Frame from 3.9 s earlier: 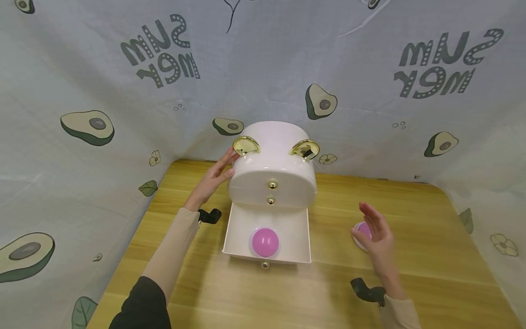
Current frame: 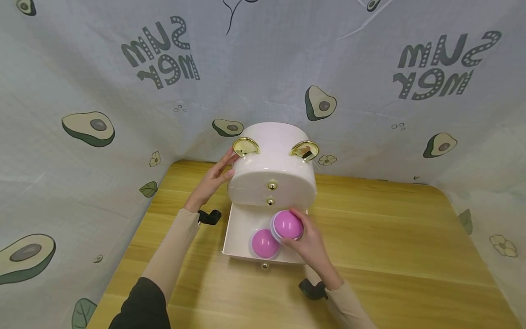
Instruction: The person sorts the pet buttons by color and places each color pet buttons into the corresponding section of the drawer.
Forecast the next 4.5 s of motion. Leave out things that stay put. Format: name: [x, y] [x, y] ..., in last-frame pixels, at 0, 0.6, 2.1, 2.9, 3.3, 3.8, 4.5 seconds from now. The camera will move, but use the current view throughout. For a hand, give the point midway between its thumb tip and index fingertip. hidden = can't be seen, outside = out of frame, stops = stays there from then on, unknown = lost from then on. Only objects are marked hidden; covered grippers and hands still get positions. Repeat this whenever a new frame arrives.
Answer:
pink pet button with white base: [287, 226] [287, 224] [262, 216] [262, 216] [262, 216] [262, 212] hidden
white drawer with gold knob: [266, 236] [266, 236] [266, 236] [266, 236] [266, 236] [267, 230] [269, 221]
right hand: [296, 226] [295, 224] [299, 244] [276, 280] [276, 275] [276, 262] [277, 240]

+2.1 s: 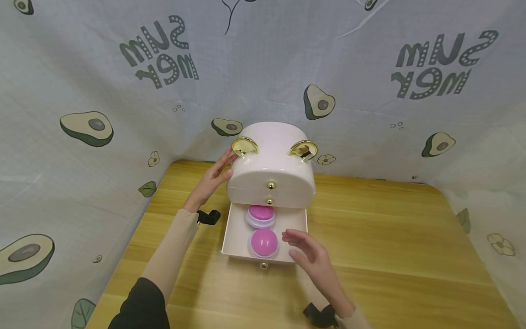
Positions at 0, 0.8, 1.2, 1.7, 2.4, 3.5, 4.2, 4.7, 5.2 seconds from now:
white drawer with gold knob: [265, 235] [265, 235] [265, 235] [266, 229] [268, 220] [268, 211] stops
right hand: [298, 243] [275, 279] [275, 274] [275, 262] [276, 240] [277, 220] [277, 215] stops

